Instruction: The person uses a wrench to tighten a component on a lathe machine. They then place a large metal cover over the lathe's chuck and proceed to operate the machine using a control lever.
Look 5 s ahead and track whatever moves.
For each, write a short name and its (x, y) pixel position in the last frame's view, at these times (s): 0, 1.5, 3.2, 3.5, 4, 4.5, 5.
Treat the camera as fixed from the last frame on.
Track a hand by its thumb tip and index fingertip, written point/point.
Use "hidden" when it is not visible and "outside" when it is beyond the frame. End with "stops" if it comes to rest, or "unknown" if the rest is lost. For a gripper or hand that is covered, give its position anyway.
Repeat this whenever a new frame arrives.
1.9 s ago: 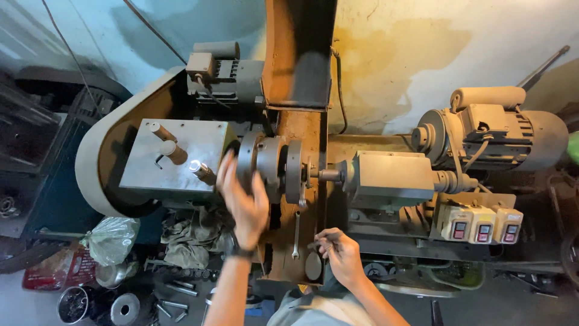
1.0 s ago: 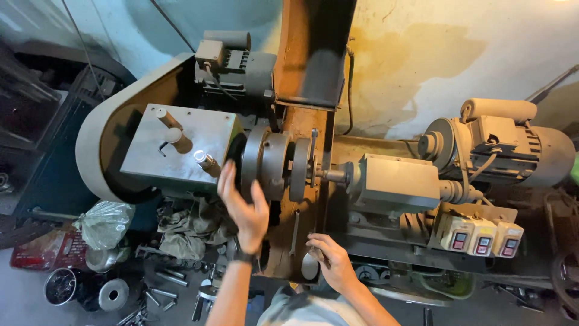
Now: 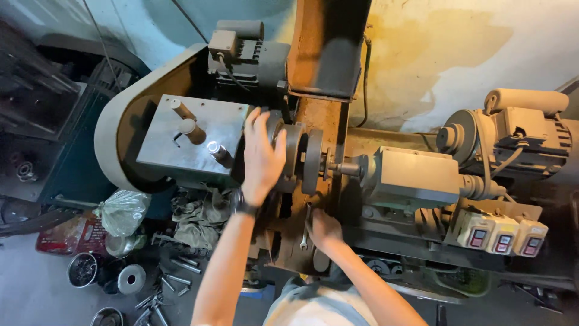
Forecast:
round metal lathe chuck: (289, 158) (290, 160) (295, 178) hidden hidden hidden hidden
small steel wrench: (306, 228) (328, 176) (313, 232) stops
large curved green metal cover: (329, 47) (329, 47) outside (321, 142) (320, 183) (306, 162) (306, 162)
small chrome handwheel: (229, 293) (229, 293) (229, 293) (229, 293) (229, 293) (244, 282) (245, 283)
left hand: (281, 132)/(266, 113) (278, 131)/(263, 126) outside (277, 219)/(250, 179) (288, 264)/(254, 251) (214, 278)/(221, 289) (234, 299)/(230, 300)
right hand: (307, 225)/(312, 218) (333, 183)/(331, 178) unknown

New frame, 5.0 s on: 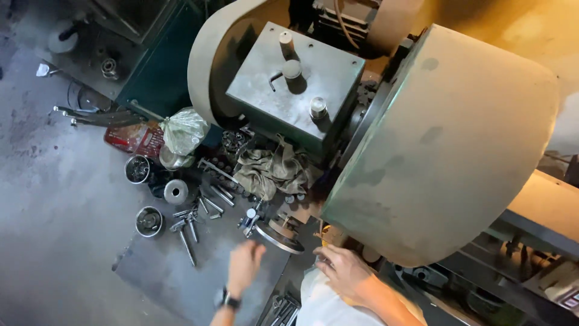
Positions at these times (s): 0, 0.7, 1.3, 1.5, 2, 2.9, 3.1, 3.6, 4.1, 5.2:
left hand: (265, 247)/(261, 247) (290, 249)/(290, 245) (265, 227)/(257, 221) (272, 224)/(254, 221) (259, 218)/(256, 220) (252, 214)/(250, 220) (251, 227)/(240, 225) outside (570, 283)/outside outside
right hand: (323, 279)/(319, 264) (320, 256)/(314, 245) (316, 250)/(314, 241) (316, 248)/(315, 240) (318, 249)/(315, 240) (320, 248)/(318, 242) (333, 266)/(331, 255) outside outside outside

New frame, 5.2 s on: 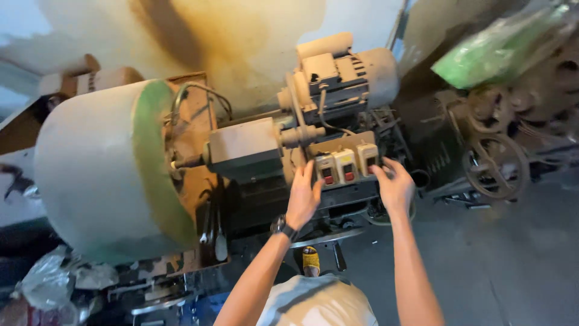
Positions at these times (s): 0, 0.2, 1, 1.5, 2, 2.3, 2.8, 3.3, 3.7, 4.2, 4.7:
small chrome handwheel: (163, 304) (163, 304) (167, 291) (182, 294) stops
left hand: (320, 181)/(312, 163) (297, 197)/(293, 183) (146, 302)/(134, 317) (162, 291)/(149, 302) (157, 291)/(147, 303) (157, 291)/(146, 302) (156, 289)/(149, 298) (160, 288)/(153, 297) (159, 289)/(152, 297) (160, 289)/(157, 296) (162, 289)/(160, 297)
right hand: (374, 170)/(381, 162) (355, 210)/(357, 204) (197, 295)/(190, 283) (201, 297)/(192, 280) (204, 295)/(194, 280) (204, 292)/(195, 279) (204, 294)/(196, 279) (207, 296)/(198, 279) stops

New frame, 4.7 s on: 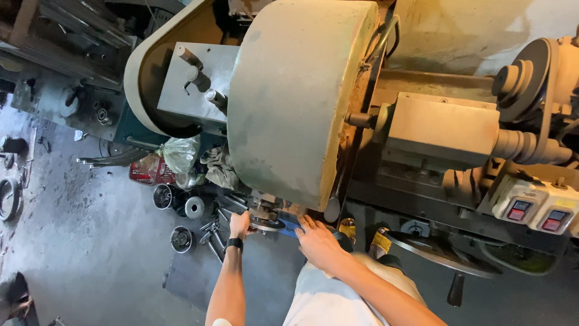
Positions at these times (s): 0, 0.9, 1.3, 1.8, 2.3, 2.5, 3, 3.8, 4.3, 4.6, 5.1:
small chrome handwheel: (262, 225) (262, 239) stops
large handwheel with black handle: (443, 254) (443, 254) (428, 242) (436, 244) (429, 244) (427, 241) (440, 243) (429, 240) stops
left hand: (248, 210)/(244, 215) (402, 246)/(403, 220) (451, 180)/(470, 139) (449, 180)/(466, 136) (444, 178)/(463, 136) (445, 180)/(466, 137) (444, 183)/(465, 140) (446, 183)/(469, 138) (445, 181)/(468, 139) (439, 180)/(461, 138) (448, 182)/(473, 139)
right hand: (302, 249)/(299, 228) (438, 273)/(491, 261) (467, 269)/(479, 262) (396, 251)/(396, 258) (446, 266)/(448, 271) (469, 267)/(469, 275) (396, 250)/(393, 257) (465, 267)/(465, 274) (394, 247)/(394, 254) (386, 247)/(387, 252) (472, 269)/(473, 278)

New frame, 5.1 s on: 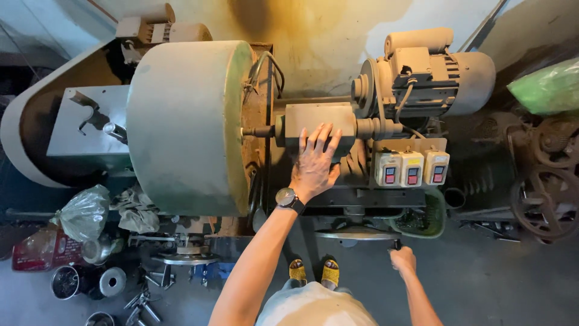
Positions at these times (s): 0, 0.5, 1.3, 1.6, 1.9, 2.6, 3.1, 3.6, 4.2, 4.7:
small chrome handwheel: (189, 259) (189, 259) (186, 257) (198, 253) (205, 253) (194, 256) stops
left hand: (336, 168)/(339, 130) (329, 168)/(330, 132) (190, 266)/(181, 264) (183, 243)/(180, 252) (189, 244)/(181, 251) (250, 254)/(241, 257) (343, 165)/(345, 132) (342, 168)/(340, 130) (345, 171)/(339, 131) (346, 176)/(339, 133)
right hand: (390, 250)/(393, 257) (313, 249)/(314, 253) (346, 243)/(354, 236) (244, 262)/(237, 241) (244, 260)/(236, 240) (317, 241)/(316, 234) (386, 248)/(387, 252) (337, 248)/(337, 255) (382, 249)/(385, 254) (354, 251)/(356, 253)

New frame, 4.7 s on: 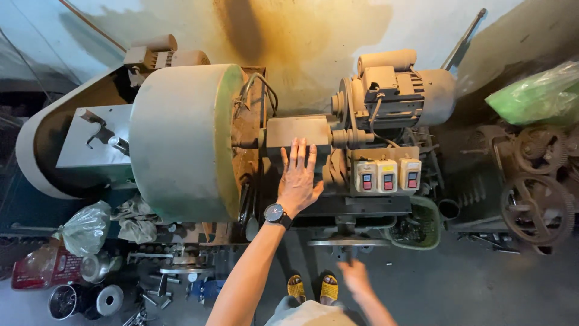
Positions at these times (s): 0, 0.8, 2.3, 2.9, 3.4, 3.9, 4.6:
right hand: (342, 263)/(344, 266) (375, 260)/(378, 265) (372, 260)/(377, 265) (316, 262)/(319, 266) (378, 261)/(380, 264) (313, 261)/(315, 265) (378, 259)/(380, 264)

